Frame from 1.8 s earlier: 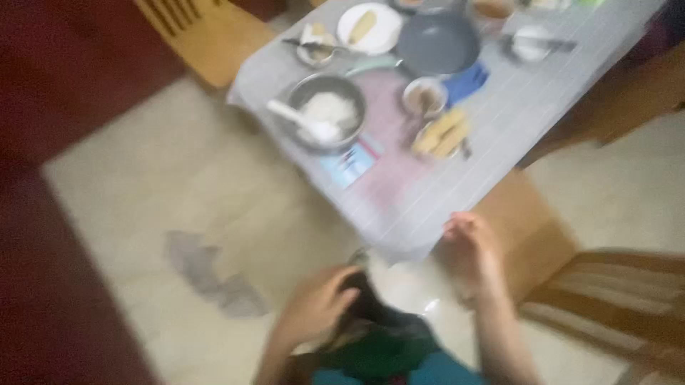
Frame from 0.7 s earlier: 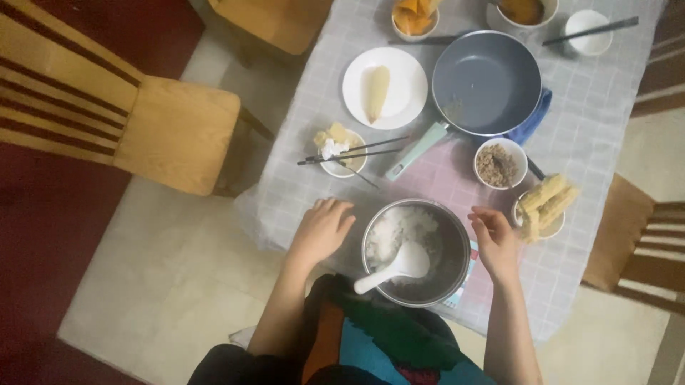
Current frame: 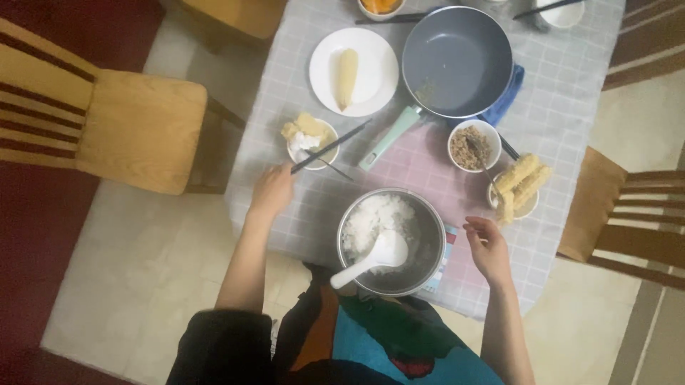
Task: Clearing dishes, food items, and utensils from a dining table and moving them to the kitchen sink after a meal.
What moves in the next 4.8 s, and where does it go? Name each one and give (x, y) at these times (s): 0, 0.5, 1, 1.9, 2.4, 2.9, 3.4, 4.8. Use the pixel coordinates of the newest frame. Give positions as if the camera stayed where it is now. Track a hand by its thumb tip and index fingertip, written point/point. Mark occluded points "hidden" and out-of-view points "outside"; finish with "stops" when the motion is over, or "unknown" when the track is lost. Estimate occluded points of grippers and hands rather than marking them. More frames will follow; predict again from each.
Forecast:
pair of black chopsticks: (330, 147) (469, 213) (603, 150) (562, 154) (454, 160) (316, 170) (399, 141) outside
pair of black chopsticks: (548, 7) (548, 7) (548, 7) (548, 7) (548, 7) (554, 8) (605, 46) outside
left hand: (293, 178)/(287, 173) (418, 264)/(407, 257) (344, 222)/(342, 210) (392, 251)/(384, 229) (493, 161)/(501, 165) (345, 188)/(354, 188) (416, 140)/(425, 134) outside
right hand: (470, 230)/(469, 220) (423, 229)/(412, 235) (589, 168)/(586, 170) (556, 184)/(559, 177) (486, 209)/(478, 178) (558, 12)/(553, 3) (620, 26)/(599, 43) outside

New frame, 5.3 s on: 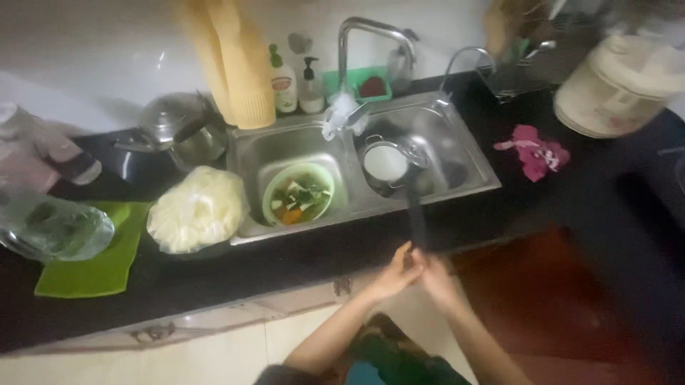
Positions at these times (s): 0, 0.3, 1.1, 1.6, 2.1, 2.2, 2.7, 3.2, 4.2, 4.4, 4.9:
pair of black chopsticks: (415, 214) (440, 157) hidden hidden hidden hidden hidden hidden hidden hidden hidden
pair of black chopsticks: (418, 214) (442, 155) hidden hidden hidden hidden hidden hidden hidden hidden hidden
plastic bag of pale cabbage: (197, 210) (197, 210) (197, 210) (197, 210) (192, 193) (144, 174) (143, 171) hidden hidden hidden hidden
left hand: (422, 268)/(409, 242) (426, 234)/(425, 225) (388, 223)/(384, 217) (267, 344)/(264, 329) outside outside/(102, 379) outside outside outside outside unknown
right hand: (417, 252)/(408, 260) (439, 181)/(446, 200) (417, 168)/(427, 152) (275, 222)/(267, 199) (186, 199)/(189, 186) (151, 179)/(149, 166) (146, 210)/(145, 187) unknown

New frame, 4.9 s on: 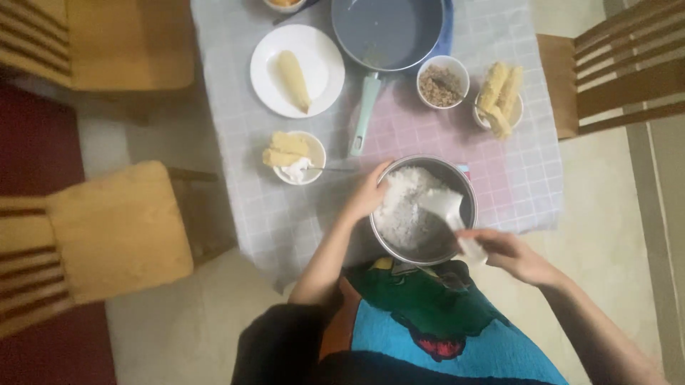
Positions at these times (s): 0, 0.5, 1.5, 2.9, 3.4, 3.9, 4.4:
metal rice pot: (423, 211) (420, 203) (414, 199) (430, 204) (428, 207) stops
white rice paddle: (454, 222) (445, 182) (420, 221) (451, 206) (437, 214) (424, 219) (429, 212)
left hand: (388, 182)/(393, 158) (388, 179)/(396, 156) (390, 163)/(395, 151) (395, 166)/(400, 153) (394, 165)/(399, 154) (394, 161)/(400, 152) (390, 160)/(396, 152)
right hand: (473, 244)/(457, 235) (457, 211)/(470, 196) (439, 228)/(436, 228) (475, 201)/(480, 201) (460, 210)/(462, 208) (432, 224)/(434, 231) (433, 225)/(425, 215)

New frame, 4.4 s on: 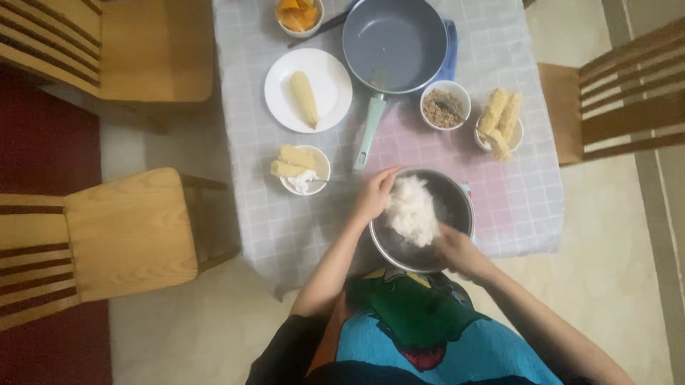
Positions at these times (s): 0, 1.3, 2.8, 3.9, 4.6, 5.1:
white rice paddle: (430, 229) (426, 207) (412, 229) (427, 213) (437, 248) (419, 228)
left hand: (393, 176)/(400, 169) (395, 180)/(398, 170) (392, 184)/(398, 173) (395, 186)/(401, 170) (404, 187)/(416, 170) (402, 181)/(429, 169)
right hand: (433, 241)/(426, 232) (438, 210)/(425, 191) (428, 246)/(432, 247) (441, 219)/(450, 216) (450, 243)/(459, 242) (433, 220)/(434, 214)

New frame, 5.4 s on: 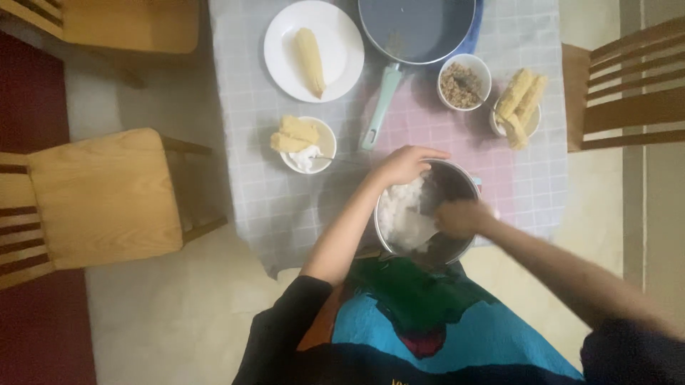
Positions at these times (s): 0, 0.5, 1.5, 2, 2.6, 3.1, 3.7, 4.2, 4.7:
metal rice pot: (427, 212) (431, 205) (434, 204) (471, 210) (468, 202) (451, 207) (451, 207) (451, 207) (463, 218)
white rice paddle: (422, 227) (422, 213) (447, 208) (446, 211) (446, 211) (446, 211) (446, 211) (446, 211) (452, 220)
light blue booklet: (476, 183) (476, 183) (476, 183) (476, 183) (476, 183) (476, 183) (416, 206) (410, 200) (427, 210)
left hand: (426, 170)/(448, 157) (428, 156)/(436, 147) (414, 165)/(417, 149) (462, 164)/(465, 153) outside (401, 211)/(397, 207) (380, 223)/(370, 201) (382, 217)/(372, 199) (409, 206)/(388, 201)
right hand: (441, 222)/(444, 221) (428, 220)/(421, 218) (467, 252)/(467, 224) (521, 222)/(521, 206) (525, 198)/(525, 176) (522, 209)/(509, 202) (506, 173)/(506, 167) (516, 200)/(513, 191) (504, 230)/(496, 221)

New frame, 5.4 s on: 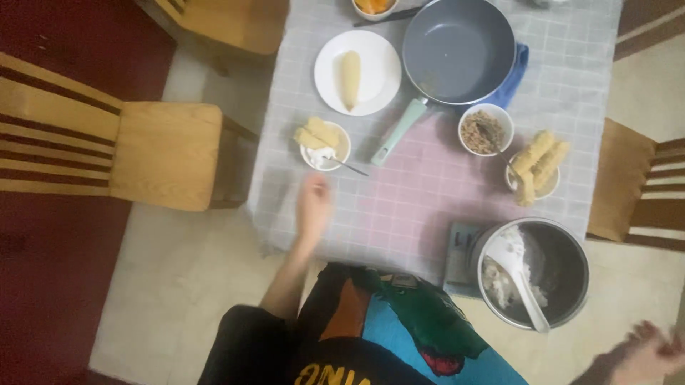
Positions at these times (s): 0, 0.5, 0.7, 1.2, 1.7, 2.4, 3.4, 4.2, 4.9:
small white bowl with corn cobs and spoon: (324, 145) (324, 145) (331, 165) (383, 198) (382, 198) (382, 198) (382, 198) hidden hidden
gray frying pan with mint handle: (458, 50) (458, 50) (458, 50) (458, 50) (462, 42) (437, 77) (203, 299) outside outside
left hand: (335, 187)/(332, 184) (316, 162)/(306, 146) (319, 178)/(312, 161) (366, 208)/(364, 188) (347, 207)/(348, 188) (328, 207)/(324, 192) (304, 375)/(309, 359) outside outside
right hand: (641, 326)/(659, 325) (459, 213)/(472, 198) (441, 223)/(448, 211) (405, 148)/(407, 144) (410, 127)/(412, 129) (417, 241)/(422, 232) (350, 361)/(339, 347) outside outside

